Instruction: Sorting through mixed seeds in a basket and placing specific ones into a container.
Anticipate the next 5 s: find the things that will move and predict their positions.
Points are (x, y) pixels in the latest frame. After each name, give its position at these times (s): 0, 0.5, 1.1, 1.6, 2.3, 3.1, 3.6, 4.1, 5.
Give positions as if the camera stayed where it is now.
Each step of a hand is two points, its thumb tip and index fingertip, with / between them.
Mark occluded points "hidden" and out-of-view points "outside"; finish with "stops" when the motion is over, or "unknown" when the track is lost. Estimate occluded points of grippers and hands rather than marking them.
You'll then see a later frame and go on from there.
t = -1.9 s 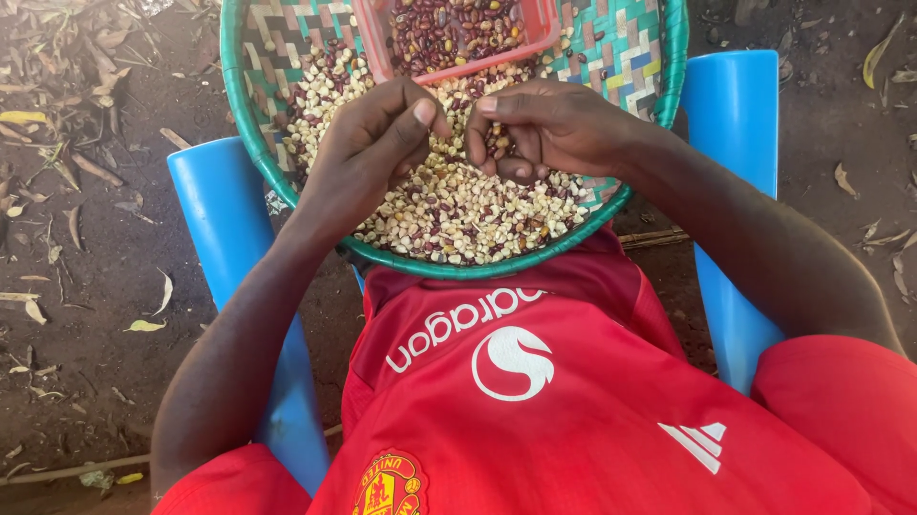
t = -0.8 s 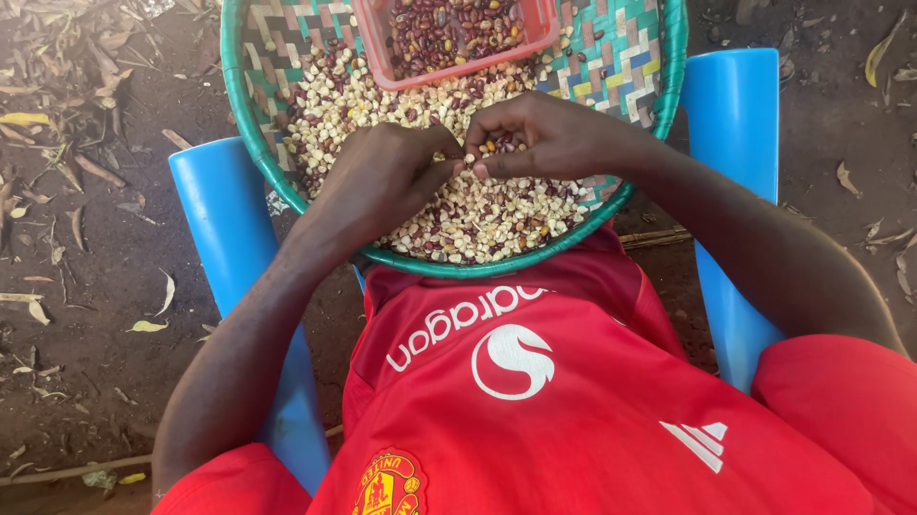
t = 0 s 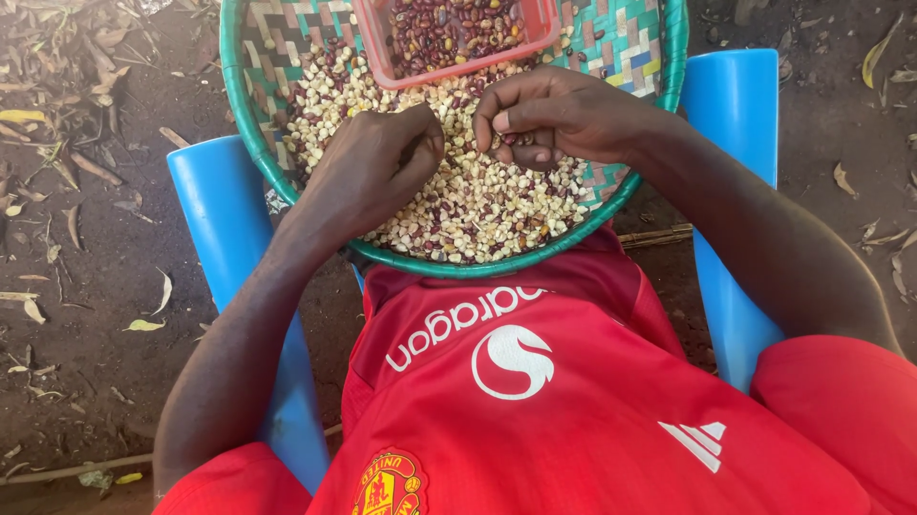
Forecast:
handful of dark red and brown beans: (513, 136) (506, 136) (509, 140) (506, 139) (504, 144) (502, 152) (513, 120) (505, 151) (504, 158)
left hand: (425, 148)/(429, 161) (423, 146)/(425, 162) (428, 149)/(433, 160) (427, 151)/(429, 162) (426, 151)/(430, 162) (456, 175)/(460, 178) (440, 149)/(439, 153) (440, 181)/(438, 177) (435, 208)/(437, 197)
right hand: (502, 130)/(486, 146) (508, 129)/(465, 141) (490, 137)/(472, 158) (494, 143)/(477, 160) (497, 148)/(477, 167) (497, 156)/(470, 170) (488, 138)/(480, 149) (481, 176)/(483, 180) (478, 187)/(477, 187)

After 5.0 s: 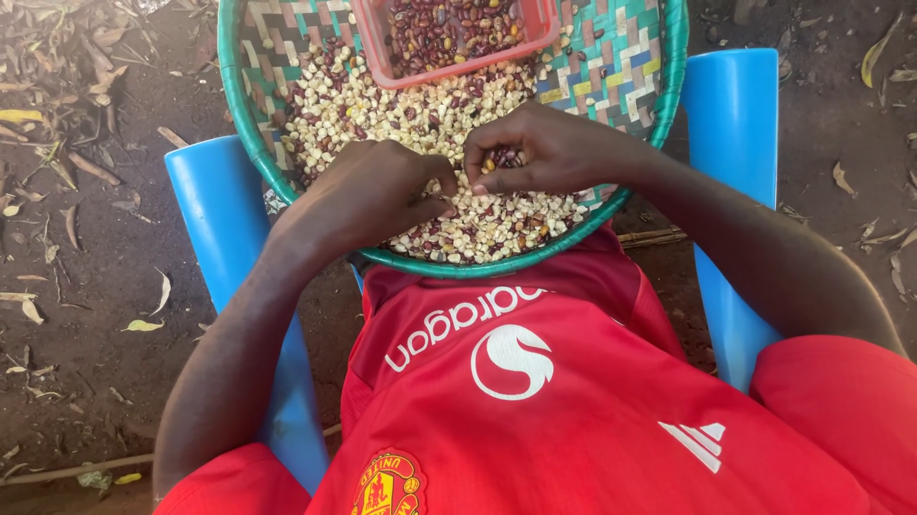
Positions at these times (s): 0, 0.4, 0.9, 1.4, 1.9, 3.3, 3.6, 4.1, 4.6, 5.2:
handful of dark red and brown beans: (503, 159) (504, 97) (483, 92) (514, 100) (486, 124) (497, 127) (497, 132) (499, 129) (491, 142) (486, 156)
left hand: (433, 209)/(436, 198) (437, 175)/(437, 176) (426, 137)/(419, 114) (431, 149)/(416, 149) (425, 130)/(417, 138) (427, 163)/(426, 139) (424, 165)/(427, 154) (437, 150)/(415, 159) (417, 194)/(426, 178) (426, 185)/(420, 180)
right hand: (477, 188)/(476, 188) (479, 124)/(477, 116) (470, 113)/(455, 96) (486, 134)/(498, 125) (475, 149)/(467, 138) (482, 151)/(467, 142) (476, 166)/(474, 157) (473, 165)/(478, 151) (470, 170)/(466, 162) (456, 186)/(460, 188)

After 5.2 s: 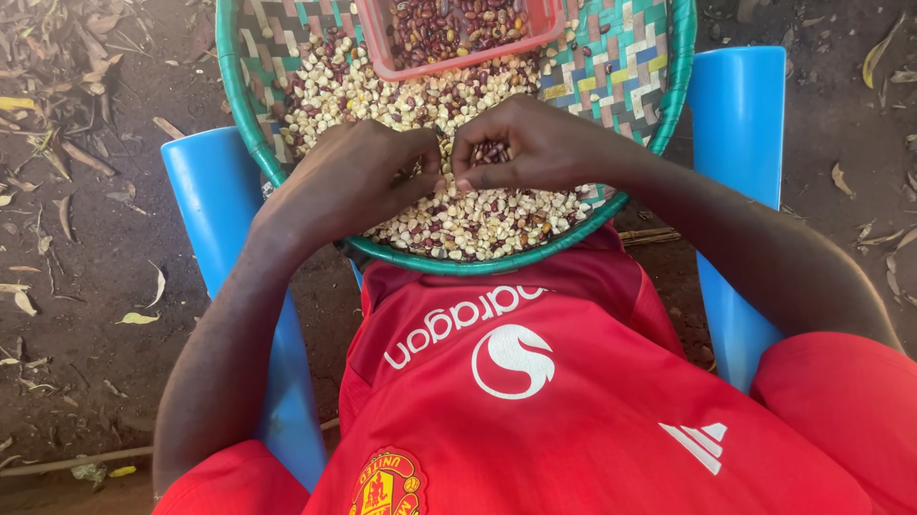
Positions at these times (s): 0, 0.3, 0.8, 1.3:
handful of dark red and brown beans: (491, 153) (490, 162) (489, 162) (479, 181)
left hand: (431, 181)/(424, 176) (430, 168)/(406, 163) (434, 161)/(402, 168) (428, 143)/(417, 146)
right hand: (460, 182)/(464, 185) (467, 189)/(461, 187) (465, 200)/(466, 190) (469, 215)/(462, 205)

